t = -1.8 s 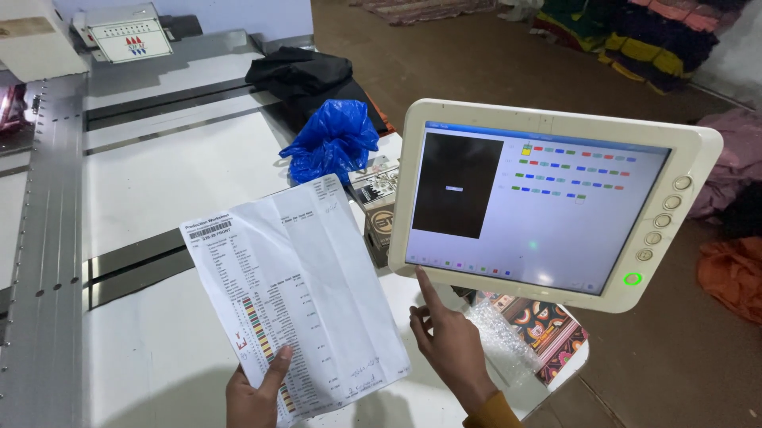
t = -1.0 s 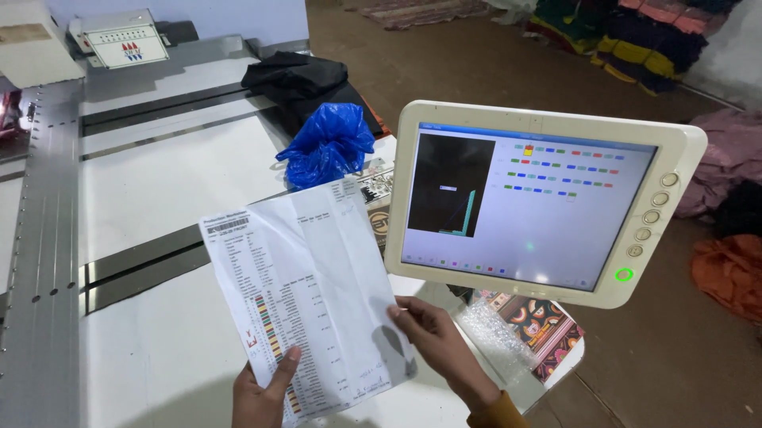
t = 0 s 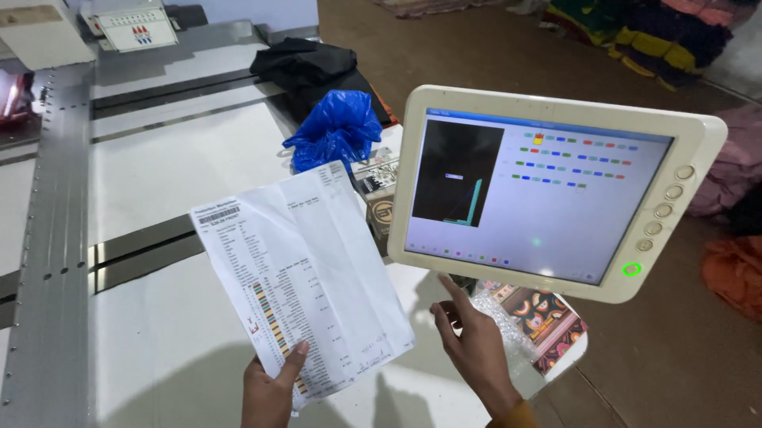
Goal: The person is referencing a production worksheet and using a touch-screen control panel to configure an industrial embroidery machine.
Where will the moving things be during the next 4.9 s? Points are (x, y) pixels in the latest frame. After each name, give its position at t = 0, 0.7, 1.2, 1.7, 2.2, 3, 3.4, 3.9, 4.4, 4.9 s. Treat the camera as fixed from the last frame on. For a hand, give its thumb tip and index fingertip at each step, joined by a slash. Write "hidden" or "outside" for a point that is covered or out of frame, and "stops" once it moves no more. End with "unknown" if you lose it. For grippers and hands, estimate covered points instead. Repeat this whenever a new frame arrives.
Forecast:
white printed production worksheet: (306, 284) (296, 281) (300, 282) (308, 285) (302, 300) (300, 296) (294, 298) (293, 299) (294, 294) (327, 301)
left hand: (304, 346)/(298, 344) (303, 345)/(298, 344) (303, 347)/(298, 343) (299, 348)/(297, 335) (274, 340)/(278, 324) (289, 341)/(291, 333) (285, 338)/(284, 335) (284, 346)/(280, 340) (281, 335)/(274, 332) (306, 340)/(302, 333)
right hand: (435, 311)/(440, 277) (482, 308)/(496, 266) (440, 304)/(428, 290) (381, 303)/(370, 305) (373, 309)/(364, 306) (380, 306)/(373, 305) (418, 298)/(422, 265) (418, 308)/(428, 263) (405, 292)/(409, 245) (386, 305)/(380, 311)

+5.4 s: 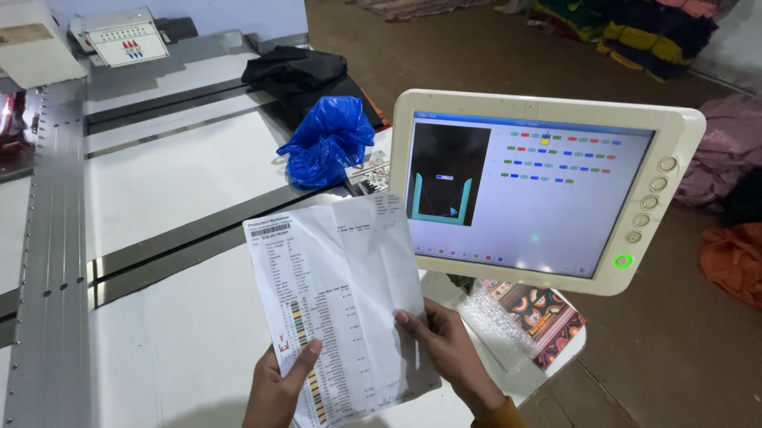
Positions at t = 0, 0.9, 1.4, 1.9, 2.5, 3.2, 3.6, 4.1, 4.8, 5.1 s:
white printed production worksheet: (343, 313) (326, 306) (322, 302) (320, 304) (328, 312) (326, 305) (306, 295) (291, 299) (341, 301) (339, 303)
left hand: (318, 344)/(319, 334) (307, 346)/(307, 334) (311, 340)/(309, 336) (306, 344)/(303, 338) (307, 360)/(307, 351) (306, 360)/(303, 349) (296, 350)/(291, 343) (283, 355)/(281, 348) (316, 352)/(314, 337) (312, 352)/(308, 333)
right hand: (399, 313)/(398, 323) (413, 314)/(409, 313) (495, 294)/(503, 262) (437, 308)/(423, 296) (390, 320)/(386, 328) (407, 315)/(402, 313) (440, 295)/(444, 260) (432, 293)/(435, 257) (397, 312)/(388, 313) (396, 314)/(390, 321)

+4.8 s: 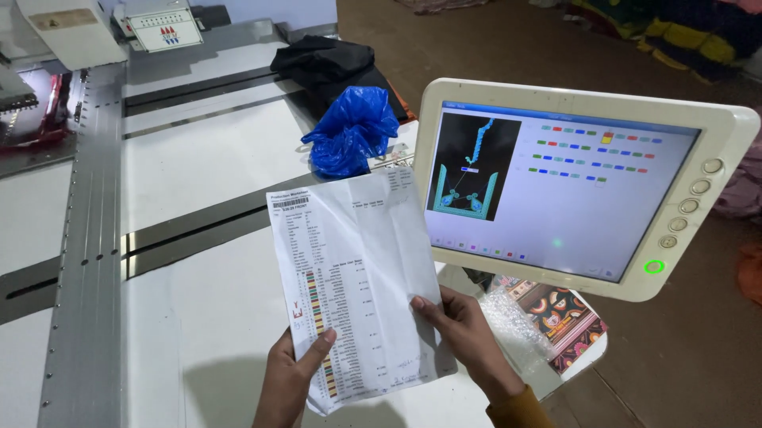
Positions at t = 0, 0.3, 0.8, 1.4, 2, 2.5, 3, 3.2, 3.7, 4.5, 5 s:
white printed production worksheet: (361, 285) (359, 288) (359, 290) (352, 278) (342, 270) (347, 272) (353, 277) (347, 282) (344, 278) (324, 269) (308, 269)
left hand: (334, 333)/(333, 319) (330, 332)/(327, 315) (332, 331)/(331, 313) (340, 335)/(336, 327) (337, 325)/(332, 321) (339, 327)/(333, 319) (336, 330)/(334, 319) (327, 329)/(326, 316) (323, 331)/(323, 315) (316, 327)/(316, 319) (303, 327)/(301, 319)
right hand: (416, 300)/(407, 301) (414, 303)/(408, 310) (415, 302)/(408, 302) (448, 295)/(444, 296) (501, 288)/(509, 255) (453, 295)/(445, 279) (416, 291)/(423, 307) (410, 292)/(410, 303) (399, 292)/(397, 296) (429, 283)/(424, 270) (417, 280)/(424, 240)

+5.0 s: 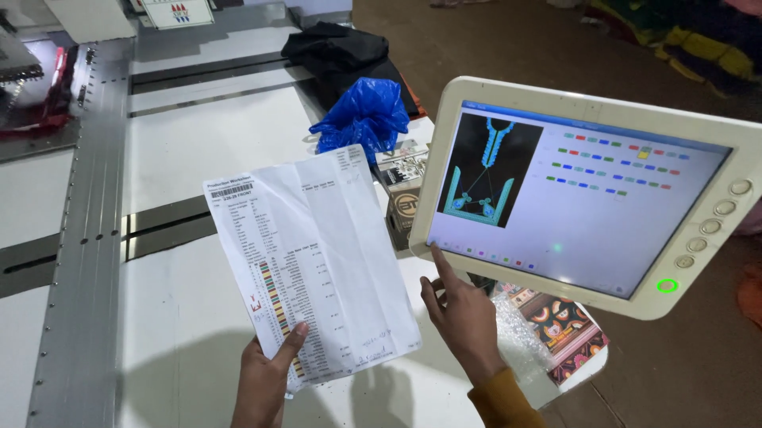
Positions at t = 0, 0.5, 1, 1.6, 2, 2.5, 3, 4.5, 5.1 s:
white printed production worksheet: (313, 265) (355, 269) (385, 260) (369, 259) (372, 255) (337, 244) (323, 240) (333, 248) (367, 276)
left hand: (305, 325)/(303, 315) (337, 326)/(333, 318) (364, 326)/(364, 311) (350, 325)/(345, 313) (352, 318)/(350, 305) (329, 309)/(326, 299) (320, 306)/(312, 295) (325, 312)/(320, 305) (328, 314)/(329, 302)
right hand: (424, 283)/(433, 242) (423, 286)/(410, 288) (439, 289)/(431, 287) (433, 299)/(432, 301) (441, 302)/(439, 296) (492, 303)/(494, 285) (509, 296)/(518, 264) (482, 298)/(477, 276) (425, 287)/(429, 301)

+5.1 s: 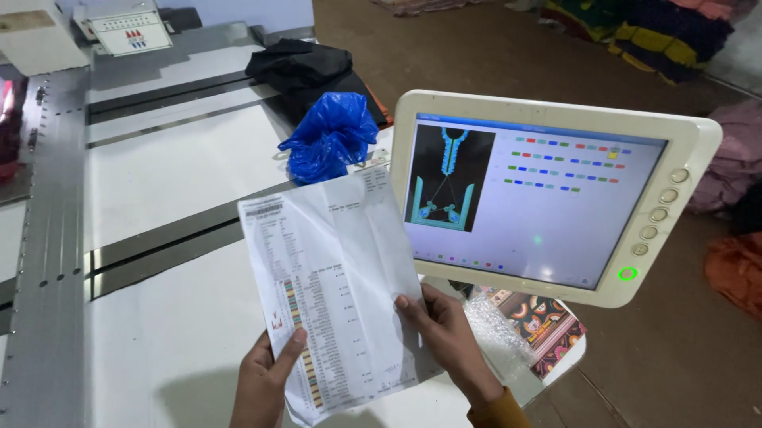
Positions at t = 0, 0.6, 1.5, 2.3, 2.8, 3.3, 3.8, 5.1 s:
white printed production worksheet: (341, 292) (326, 308) (276, 293) (291, 295) (363, 296) (361, 302) (357, 296) (319, 281)
left hand: (304, 335)/(305, 323) (283, 334)/(287, 320) (260, 343)/(258, 333) (272, 343)/(268, 332) (331, 334)/(328, 318) (322, 332)/(324, 312) (336, 340)/(336, 328) (313, 329)/(307, 321)
right hand: (400, 298)/(405, 312) (384, 306)/(379, 306) (402, 305)/(403, 281) (392, 303)/(388, 278) (412, 308)/(408, 310) (410, 315)/(405, 312) (410, 312)/(413, 317) (485, 306)/(491, 273)

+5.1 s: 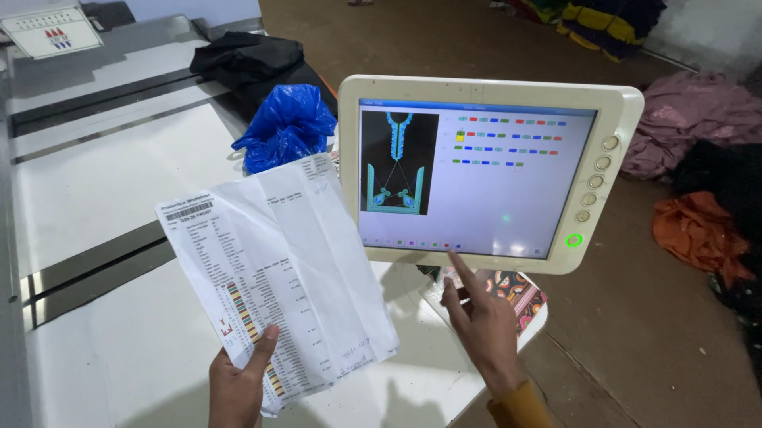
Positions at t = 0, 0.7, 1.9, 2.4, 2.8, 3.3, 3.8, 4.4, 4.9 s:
white printed production worksheet: (279, 281) (290, 296) (285, 291) (257, 289) (247, 290) (267, 288) (277, 297) (282, 300) (257, 293)
left hand: (275, 330)/(270, 322) (272, 342)/(272, 334) (269, 357)/(269, 344) (252, 355)/(249, 346) (245, 355)/(241, 345) (261, 354)/(261, 345) (246, 352)/(251, 333) (265, 356)/(269, 341) (258, 351)/(254, 340)
right hand: (447, 287)/(450, 255) (355, 296)/(361, 309) (338, 303)/(341, 300) (397, 290)/(400, 256) (396, 285)/(401, 245) (346, 302)/(338, 295) (338, 308)/(334, 302) (347, 310)/(346, 313) (433, 292)/(435, 264)

